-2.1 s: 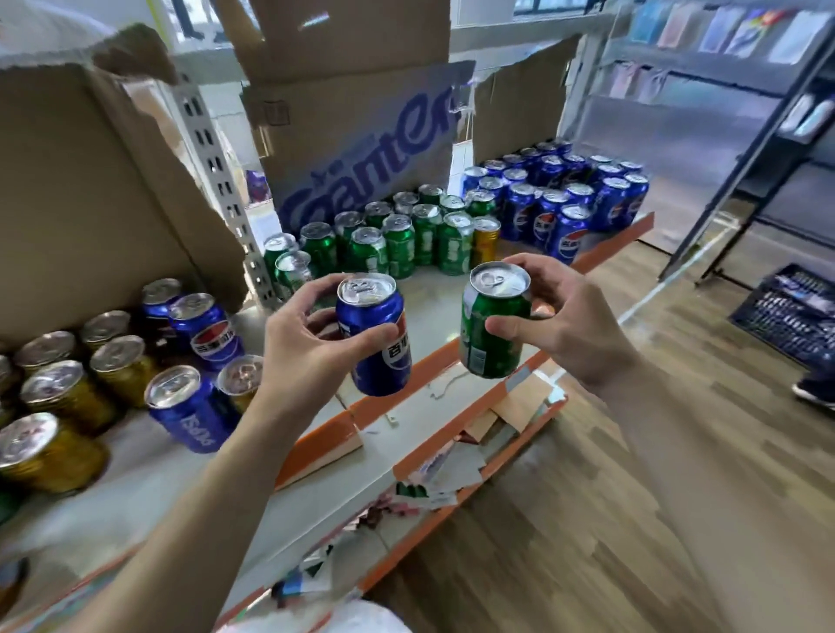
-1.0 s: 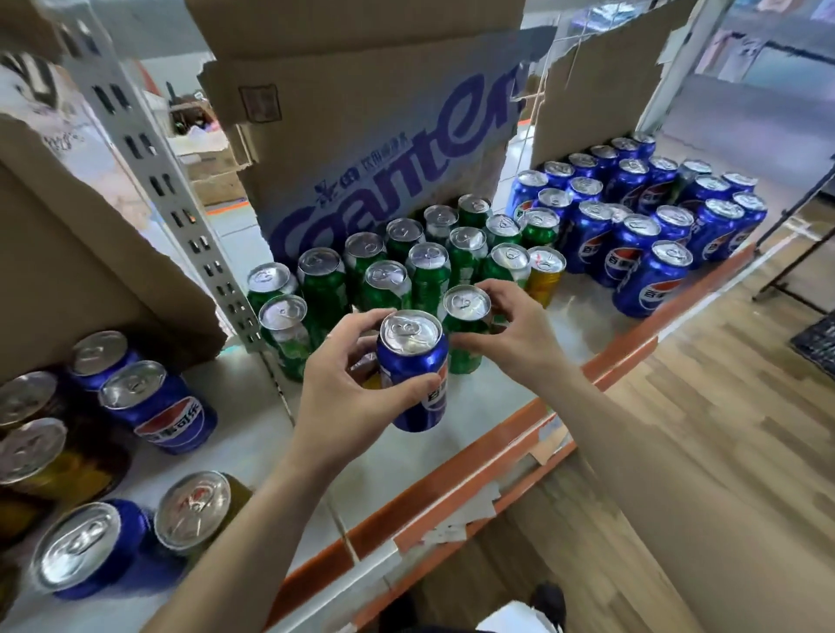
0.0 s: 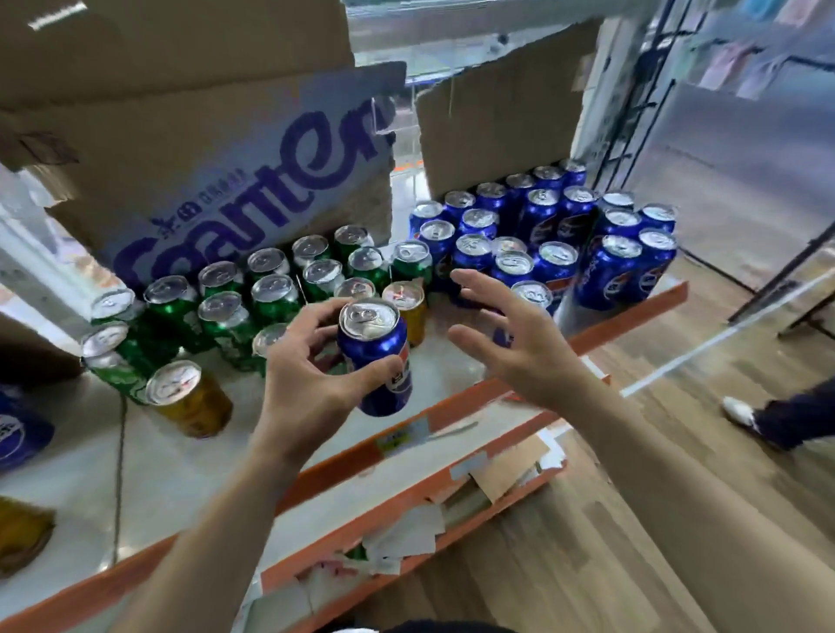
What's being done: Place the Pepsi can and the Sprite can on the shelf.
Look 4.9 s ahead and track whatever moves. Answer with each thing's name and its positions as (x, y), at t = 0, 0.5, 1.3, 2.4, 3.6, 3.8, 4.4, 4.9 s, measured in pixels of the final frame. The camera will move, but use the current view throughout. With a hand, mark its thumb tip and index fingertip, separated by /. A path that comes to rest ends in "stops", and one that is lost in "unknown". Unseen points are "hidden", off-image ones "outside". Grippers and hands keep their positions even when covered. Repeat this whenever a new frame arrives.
blue Pepsi can: (374, 356) (618, 311) (599, 175) (583, 228) stops
gold Red Bull can: (509, 248) (509, 248) (509, 248) (509, 248) (509, 248) (521, 239) (520, 238) (562, 153)
left hand: (399, 366)/(360, 301) (641, 324)/(600, 260) (621, 179)/(586, 133) (587, 240)/(570, 209) (525, 253)/(495, 232) (517, 259)/(492, 242) (486, 278)/(469, 271) (493, 227)/(466, 206)
right hand: (447, 330)/(455, 272) (686, 311)/(689, 263) (655, 183)/(656, 159) (627, 197)/(600, 177) (520, 245)/(509, 233) (511, 260)/(514, 246) (520, 261)/(526, 243) (549, 169)/(532, 159)

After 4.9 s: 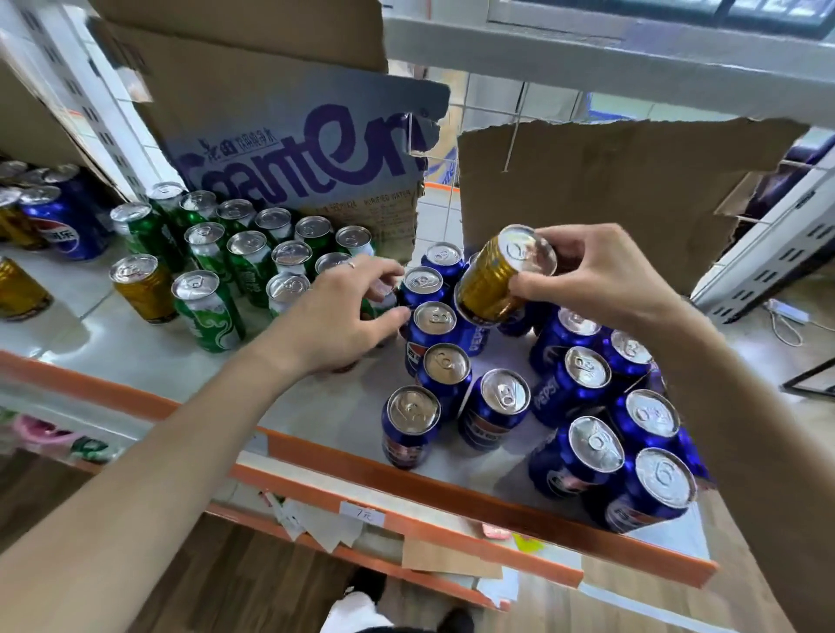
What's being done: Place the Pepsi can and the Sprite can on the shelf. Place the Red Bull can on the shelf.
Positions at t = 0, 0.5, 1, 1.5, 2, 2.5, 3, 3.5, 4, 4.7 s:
gold Red Bull can: (502, 275) (315, 290) outside outside outside outside outside outside hidden hidden
left hand: (408, 310)/(405, 270) (241, 305)/(236, 251) outside outside outside outside outside outside outside (4, 380)/(59, 335)
right hand: (511, 286)/(507, 262) (289, 277)/(280, 242) outside outside outside outside outside outside outside (32, 400)/(98, 354)

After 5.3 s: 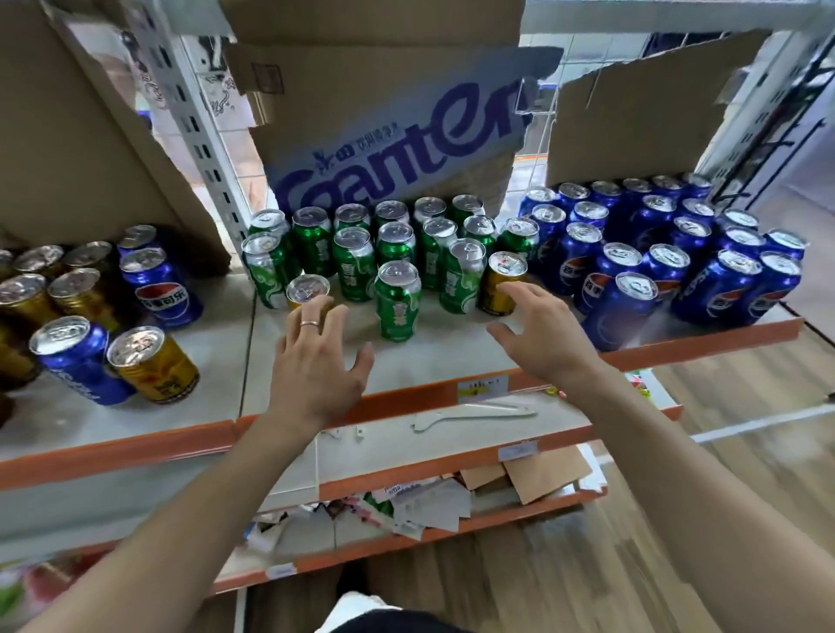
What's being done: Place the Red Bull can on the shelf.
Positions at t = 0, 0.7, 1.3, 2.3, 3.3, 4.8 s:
gold Red Bull can: (308, 295) (323, 299) (349, 263) outside outside outside
gold Red Bull can: (501, 282) (500, 282) (520, 245) (8, 395) outside outside
left hand: (367, 346)/(343, 319) (335, 312)/(325, 276) (366, 272)/(351, 219) outside outside outside
right hand: (489, 323)/(501, 283) (494, 294)/(505, 264) (509, 263)/(526, 210) outside outside outside

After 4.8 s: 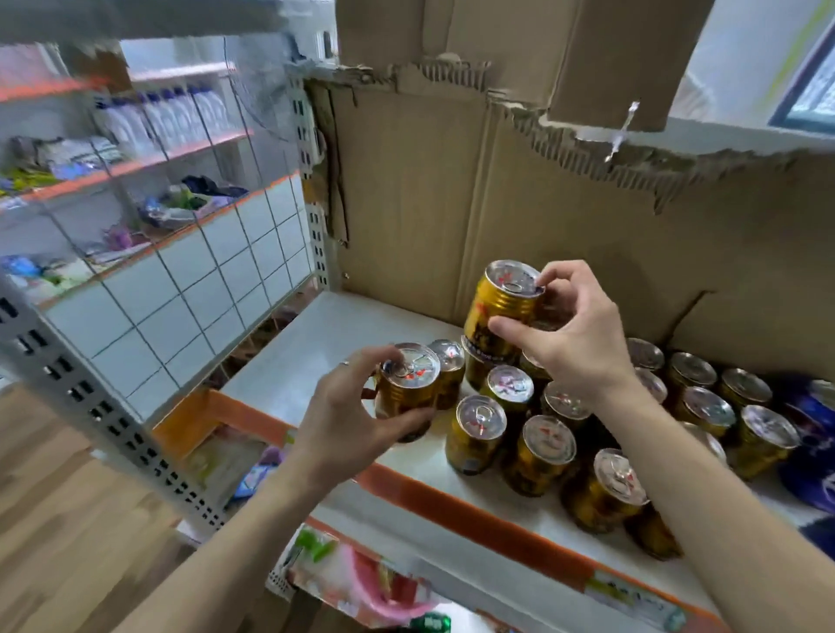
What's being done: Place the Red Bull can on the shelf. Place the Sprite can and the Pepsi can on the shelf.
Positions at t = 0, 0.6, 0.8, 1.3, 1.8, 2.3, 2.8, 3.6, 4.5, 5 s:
gold Red Bull can: (407, 392) (412, 419) (413, 419) (415, 419) (422, 423) (422, 423) (422, 423) hidden hidden hidden
gold Red Bull can: (502, 312) (455, 292) (452, 304) (431, 331) (433, 330) (433, 330) (433, 330) hidden hidden hidden
green Sprite can: (621, 407) (621, 407) (621, 407) (621, 407) (621, 407) (621, 407) (624, 417) outside outside outside
left hand: (429, 415)/(401, 356) (424, 449)/(413, 399) (424, 447)/(413, 397) (415, 449)/(411, 397) (462, 435)/(462, 391) (652, 467)/(647, 392) (649, 444)/(635, 376) outside unknown
right hand: (491, 327)/(535, 286) (439, 296)/(476, 243) (434, 309)/(457, 267) (417, 321)/(437, 309) (555, 372)/(561, 350) outside (831, 570)/outside outside unknown

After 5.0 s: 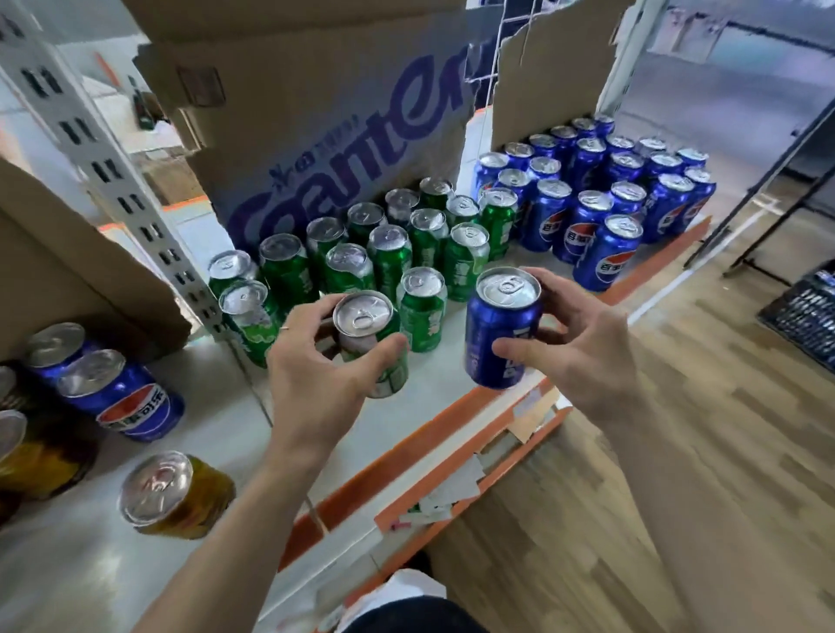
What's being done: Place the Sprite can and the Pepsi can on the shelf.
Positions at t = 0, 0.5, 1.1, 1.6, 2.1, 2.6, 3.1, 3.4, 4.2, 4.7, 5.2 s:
green Sprite can: (370, 345) (364, 326) stops
blue Pepsi can: (501, 328) (496, 284) (590, 257) (720, 234) (654, 223) (638, 225) stops
left hand: (405, 336)/(357, 296) (393, 323)/(349, 294) (483, 291)/(433, 262) (661, 280)/(613, 257) (628, 268)/(583, 235) (624, 269)/(582, 236) (646, 248)/(600, 228) (667, 270)/(603, 258) (568, 575)/(434, 548) outside outside
right hand: (498, 352)/(518, 276) (495, 301)/(506, 242) (596, 278)/(592, 214) (720, 249)/(731, 192) (652, 235)/(656, 202) (634, 241)/(639, 208) (681, 225)/(675, 178) (707, 240)/(692, 193) (621, 506)/(550, 390) outside (137, 611)/(83, 509)

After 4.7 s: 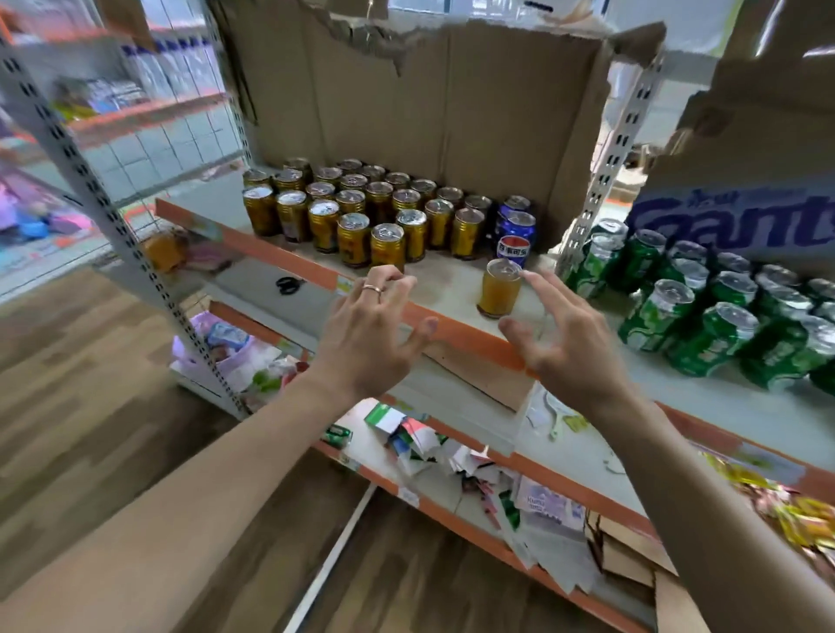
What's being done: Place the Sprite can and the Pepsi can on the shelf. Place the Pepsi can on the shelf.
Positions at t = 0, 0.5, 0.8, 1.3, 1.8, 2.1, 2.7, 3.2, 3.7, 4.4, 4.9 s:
blue Pepsi can: (514, 210) (514, 210) (514, 210) (514, 210) (511, 218) (509, 222) (530, 169) (703, 289) outside outside outside
blue Pepsi can: (515, 239) (515, 239) (515, 239) (515, 239) (517, 244) (523, 245) (591, 217) (795, 351) outside outside outside
left hand: (432, 317)/(410, 281) (446, 271)/(428, 251) (472, 234)/(453, 217) (492, 210)/(489, 187) (516, 214)/(515, 198) (512, 219)/(513, 201) (543, 147)/(545, 139) (761, 270)/(743, 253) outside outside outside
right hand: (500, 321)/(522, 265) (497, 274)/(513, 234) (511, 233)/(527, 200) (504, 226)/(527, 197) (506, 233)/(530, 217) (510, 239)/(535, 223) (593, 196)/(617, 184) (808, 328)/outside outside outside outside

